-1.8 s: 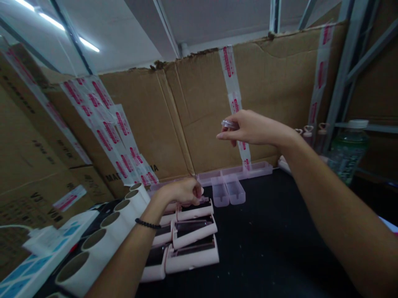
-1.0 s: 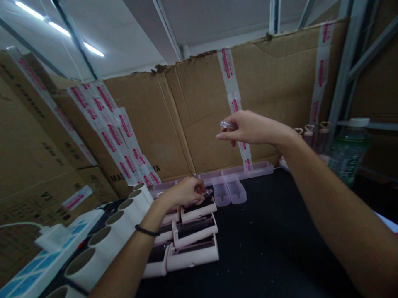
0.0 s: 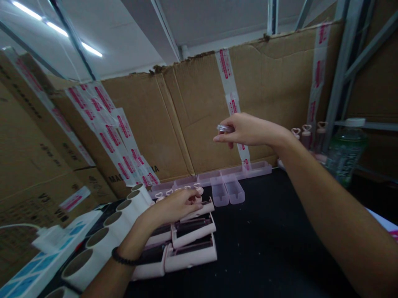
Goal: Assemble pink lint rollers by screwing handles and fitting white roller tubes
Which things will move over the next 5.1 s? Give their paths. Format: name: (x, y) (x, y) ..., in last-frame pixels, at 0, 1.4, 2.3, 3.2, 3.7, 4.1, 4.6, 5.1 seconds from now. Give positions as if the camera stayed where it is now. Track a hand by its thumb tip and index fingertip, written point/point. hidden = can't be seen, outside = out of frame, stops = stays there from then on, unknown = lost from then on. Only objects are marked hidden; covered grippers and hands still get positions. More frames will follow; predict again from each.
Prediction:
small clear-handled screwdriver: (225, 128) (226, 129) (226, 129) (225, 129) (225, 129) (225, 128) (227, 127) (223, 140)
left hand: (203, 205)/(204, 203) (190, 228)/(198, 222) (193, 222)/(195, 218) (192, 227)/(197, 224) (202, 234)/(201, 217) (211, 275)/(207, 215) (206, 261)/(207, 210) (208, 238)/(217, 212)
right hand: (216, 141)/(229, 143) (217, 141)/(231, 144) (216, 142)/(230, 145) (217, 141)/(231, 144) (217, 141)/(232, 144) (217, 141)/(231, 144) (219, 139)/(233, 142) (218, 139)/(225, 155)

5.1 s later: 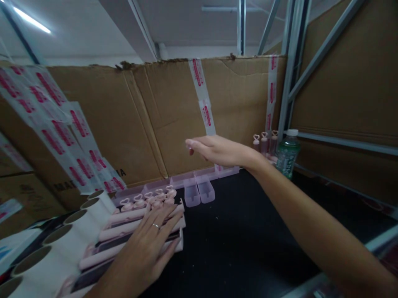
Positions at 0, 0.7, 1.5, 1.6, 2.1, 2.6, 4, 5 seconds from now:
small clear-handled screwdriver: (190, 147) (215, 222) (222, 222) stops
pink lint roller frame with handle: (256, 147) (256, 147) (252, 155) (249, 155) (245, 170) (232, 174) (211, 173) (209, 172)
white roller tube: hidden (255, 170) (245, 165) (244, 164) (241, 179) (229, 184) (212, 183) (209, 181)
left hand: (174, 242)/(184, 215) (187, 279)/(203, 268) (213, 233)/(222, 229) (213, 235)/(222, 231) (217, 239)/(225, 242) (215, 240)/(224, 243) (214, 243)/(221, 247) (215, 245)/(222, 245)
right hand: (185, 145)/(193, 160) (219, 223)/(211, 215) (248, 167)/(253, 160) (249, 166)/(253, 159) (248, 180)/(254, 174) (236, 181)/(242, 177) (218, 181)/(224, 175) (218, 180)/(222, 175)

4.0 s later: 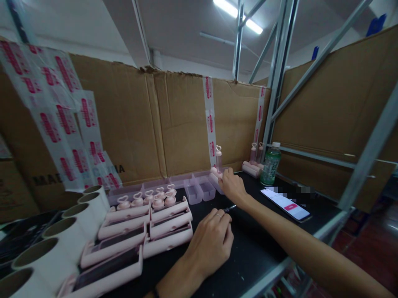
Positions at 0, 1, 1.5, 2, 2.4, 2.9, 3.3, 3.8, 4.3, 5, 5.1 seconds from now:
pink lint roller frame with handle: (219, 170) (217, 168) (222, 167) (226, 167) (228, 166) (231, 164) (230, 165) (247, 203) (237, 210) (234, 216) (235, 214)
white roller tube: (216, 180) (213, 178) (218, 178) (221, 176) (223, 174) (225, 169) (220, 175) (233, 219) (225, 223) (229, 226) (229, 225)
left hand: (227, 226)/(233, 228) (227, 227)/(233, 227) (231, 210)/(233, 201) (231, 198)/(229, 185) (229, 198)/(225, 189) (231, 197)/(228, 192) (219, 163)/(214, 163) (240, 219)/(236, 211) (233, 227)/(229, 219) (234, 231)/(230, 223) (234, 230)/(230, 223)
right hand: (220, 179)/(224, 175) (219, 179)/(223, 175) (224, 177)/(228, 173) (227, 177)/(231, 174) (227, 175)/(231, 172) (230, 167)/(231, 167) (225, 172)/(219, 175) (242, 207)/(234, 195) (231, 213)/(231, 213) (239, 219)/(234, 223) (238, 217)/(235, 224)

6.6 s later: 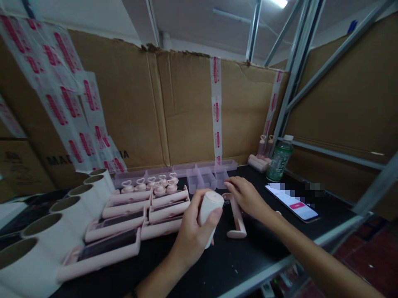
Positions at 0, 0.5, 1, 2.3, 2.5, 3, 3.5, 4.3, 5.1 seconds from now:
pink lint roller frame with handle: (236, 215) (230, 222) stops
white roller tube: (210, 214) (218, 221) (218, 224) (204, 227) (203, 227) (199, 224) (199, 225) hidden (208, 215)
round pink end cap: (214, 197) (225, 211) (222, 213) (215, 187) (194, 163) (178, 179) (179, 184) stops
left hand: (221, 206)/(214, 198) (234, 224)/(229, 215) (233, 232)/(230, 217) (211, 213)/(213, 212) (213, 213)/(215, 214) (204, 207)/(207, 210) (205, 207)/(208, 211) unknown
right hand: (225, 185)/(224, 184) (228, 212)/(221, 215) (227, 222)/(217, 213) (217, 189)/(216, 182) (197, 164)/(198, 163) (178, 185)/(179, 179) (181, 186)/(181, 180) (204, 196)/(206, 188) (219, 239)/(222, 225)

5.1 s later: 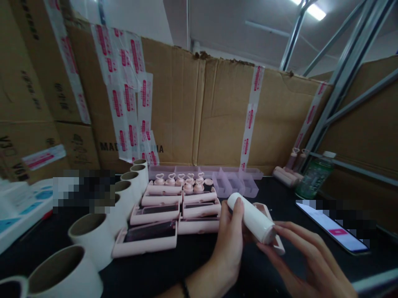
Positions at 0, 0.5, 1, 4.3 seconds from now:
white roller tube: (251, 218) (247, 226) (238, 245) (101, 282)
round pink end cap: (271, 236) (272, 245) hidden hidden
left hand: (240, 200)/(241, 204) (238, 203)/(240, 209) (246, 209)/(245, 210) (281, 261)/(281, 264)
right hand: (269, 244)/(277, 230) (264, 248)/(278, 239) unknown

